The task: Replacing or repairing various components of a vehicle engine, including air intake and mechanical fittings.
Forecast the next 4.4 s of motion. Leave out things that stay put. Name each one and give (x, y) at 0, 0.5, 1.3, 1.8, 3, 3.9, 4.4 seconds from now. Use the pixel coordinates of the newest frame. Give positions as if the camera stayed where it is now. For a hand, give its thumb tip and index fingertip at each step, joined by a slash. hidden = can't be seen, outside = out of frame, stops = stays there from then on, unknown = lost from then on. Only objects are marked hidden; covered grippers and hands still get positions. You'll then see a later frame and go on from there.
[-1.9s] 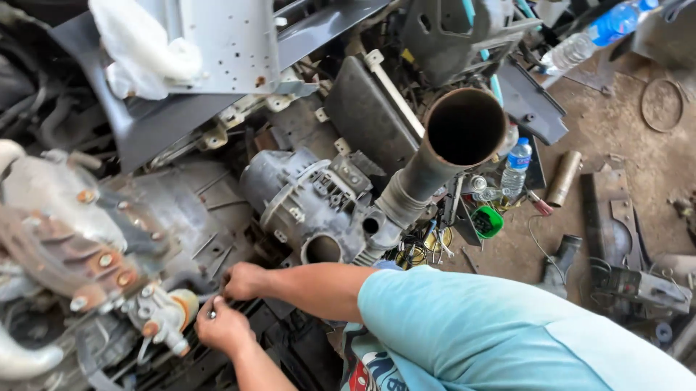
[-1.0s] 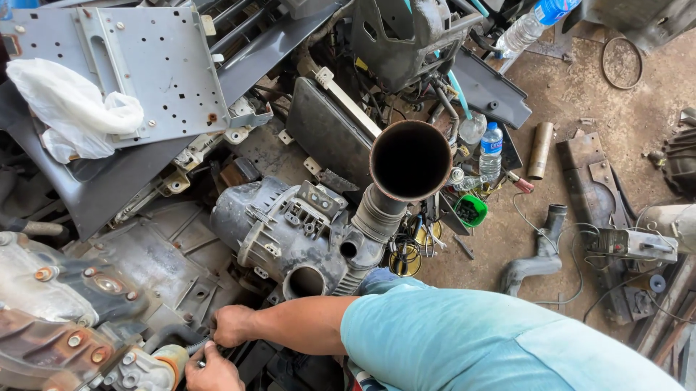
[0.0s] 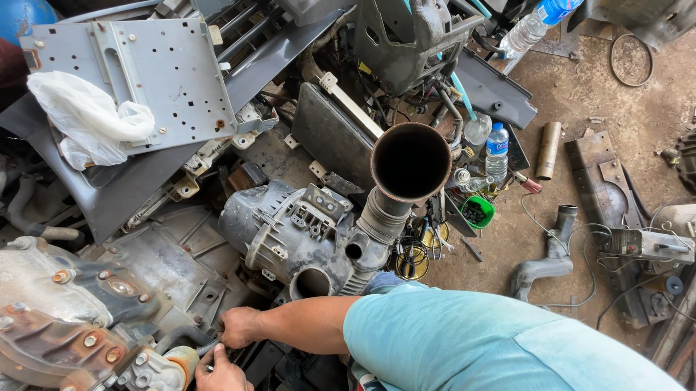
small black hand tool with silver tip: (210, 366) (210, 365) (213, 359) (202, 355) (215, 343) (241, 327) (240, 325)
left hand: (218, 344)/(217, 349) (216, 346)/(215, 346) (218, 341)/(216, 341) (212, 338)/(208, 337) (220, 330)/(218, 333) (240, 319)/(239, 314) (238, 318)/(235, 314)
right hand: (221, 345)/(223, 335) (220, 347)/(220, 330) (222, 340)/(220, 330) (216, 340)/(215, 329) (224, 329)/(221, 319) (249, 310)/(246, 305) (246, 307)/(242, 303)

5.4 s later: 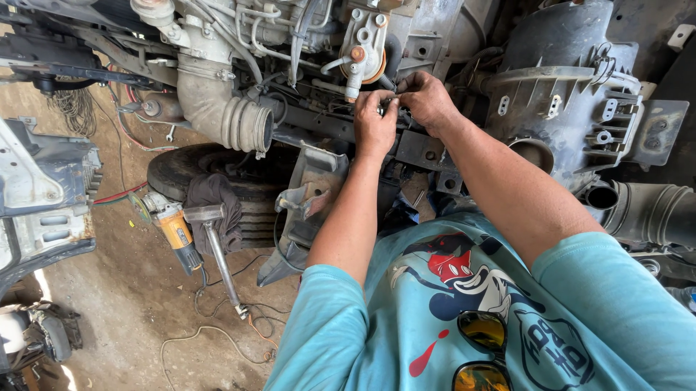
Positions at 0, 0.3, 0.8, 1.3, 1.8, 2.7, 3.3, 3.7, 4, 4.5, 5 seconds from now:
small black hand tool with silver tip: (382, 108) (382, 108) (383, 107) (382, 107) (382, 110) (380, 106) (379, 107) (377, 106) (379, 104) (379, 105) (385, 180)
left hand: (396, 102)/(391, 96) (395, 102)/(391, 95) (396, 102)/(391, 97) (392, 103)/(388, 96) (391, 104)/(390, 98) (391, 105)/(378, 96) (389, 103)/(380, 97) (386, 101)/(379, 97) (389, 100)/(383, 99) (387, 104)/(383, 95) (390, 172)/(390, 167)
right hand: (396, 99)/(401, 90) (395, 98)/(400, 90) (397, 98)/(401, 89) (394, 99)/(396, 89) (392, 98)/(395, 87) (391, 96)/(394, 87) (393, 95)/(395, 86) (390, 96)/(393, 86) (391, 96)/(393, 86) (391, 93)/(392, 84) (405, 81)/(403, 76)

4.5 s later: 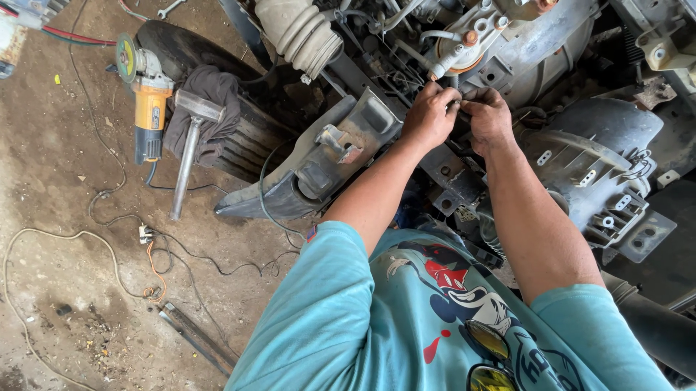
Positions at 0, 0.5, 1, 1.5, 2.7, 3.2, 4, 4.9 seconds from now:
gray air filter housing with curved intake pipe: (582, 204) (582, 204) (582, 204) (582, 204) (582, 204) (615, 211) (599, 213) (629, 239)
small black hand tool with silver tip: (449, 105) (421, 173) (358, 216) hidden (436, 200) hidden hidden hidden
left hand: (458, 108)/(458, 99) (433, 167)/(431, 163) (366, 217)/(371, 213) (337, 225)/(344, 225) (450, 206)/(442, 209) (549, 158)/(522, 156) (544, 157)/(525, 148) (560, 160)/(538, 164)
right hand: (462, 101)/(468, 95) (473, 100)/(473, 95) (495, 98)/(497, 95) (497, 89)/(502, 87) outside/(666, 336) (691, 325)/(672, 304) (657, 302)/(655, 298) unknown

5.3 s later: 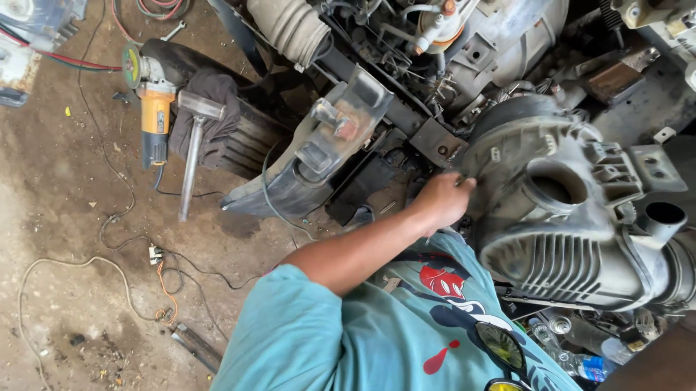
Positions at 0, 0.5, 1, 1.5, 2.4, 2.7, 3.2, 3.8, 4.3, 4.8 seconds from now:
gray air filter housing with curved intake pipe: (571, 228) (495, 263) (444, 248) (445, 216) (423, 219) (416, 210) (419, 208) (419, 215) (432, 220) (431, 221)
left hand: (473, 179)/(467, 188) (375, 232)/(381, 243) (349, 247)/(350, 258) (371, 253)/(369, 257) (382, 252)/(384, 259) (380, 248)/(381, 255) (387, 246)/(384, 257) (378, 252)/(376, 262) stops

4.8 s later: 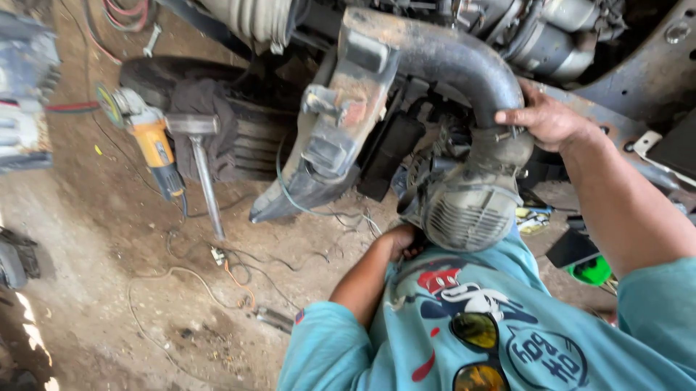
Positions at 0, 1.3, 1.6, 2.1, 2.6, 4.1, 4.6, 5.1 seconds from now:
left hand: (429, 236)/(429, 241) (433, 149)/(427, 149) (409, 178)/(401, 181) (416, 182)/(406, 182) (409, 194)/(401, 194) (415, 198)/(406, 202) (413, 193)/(404, 196) (414, 189)/(404, 193)
right hand: (499, 117)/(495, 82) (489, 148)/(495, 109) (489, 146)/(495, 104) (493, 135)/(493, 90) (490, 117)/(502, 80) (485, 110)/(489, 80) (481, 106)/(496, 79) (495, 100)/(503, 85)

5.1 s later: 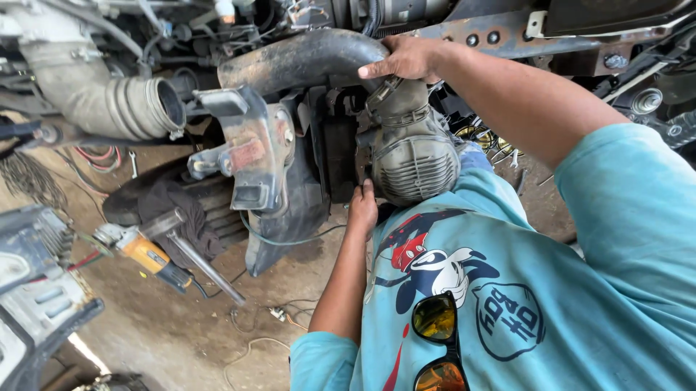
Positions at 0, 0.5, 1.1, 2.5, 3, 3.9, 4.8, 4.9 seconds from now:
gray air filter housing with curved intake pipe: (408, 139) (401, 130) (409, 131) (406, 151) (404, 148) (404, 127) (423, 124) (422, 125)
left hand: (366, 180)/(366, 184) (363, 174)/(371, 182) (363, 174)/(371, 185) (368, 186)/(377, 196) (364, 183)/(374, 192) (368, 173)/(377, 186) (384, 174)/(381, 181) (383, 175)/(380, 182)
right hand: (360, 74)/(373, 49) (449, 77)/(449, 78) (441, 98)/(435, 91) (430, 116)/(432, 112) (431, 116)/(435, 113) (430, 105)/(429, 109) (457, 57)/(457, 56) (421, 32)/(426, 31)

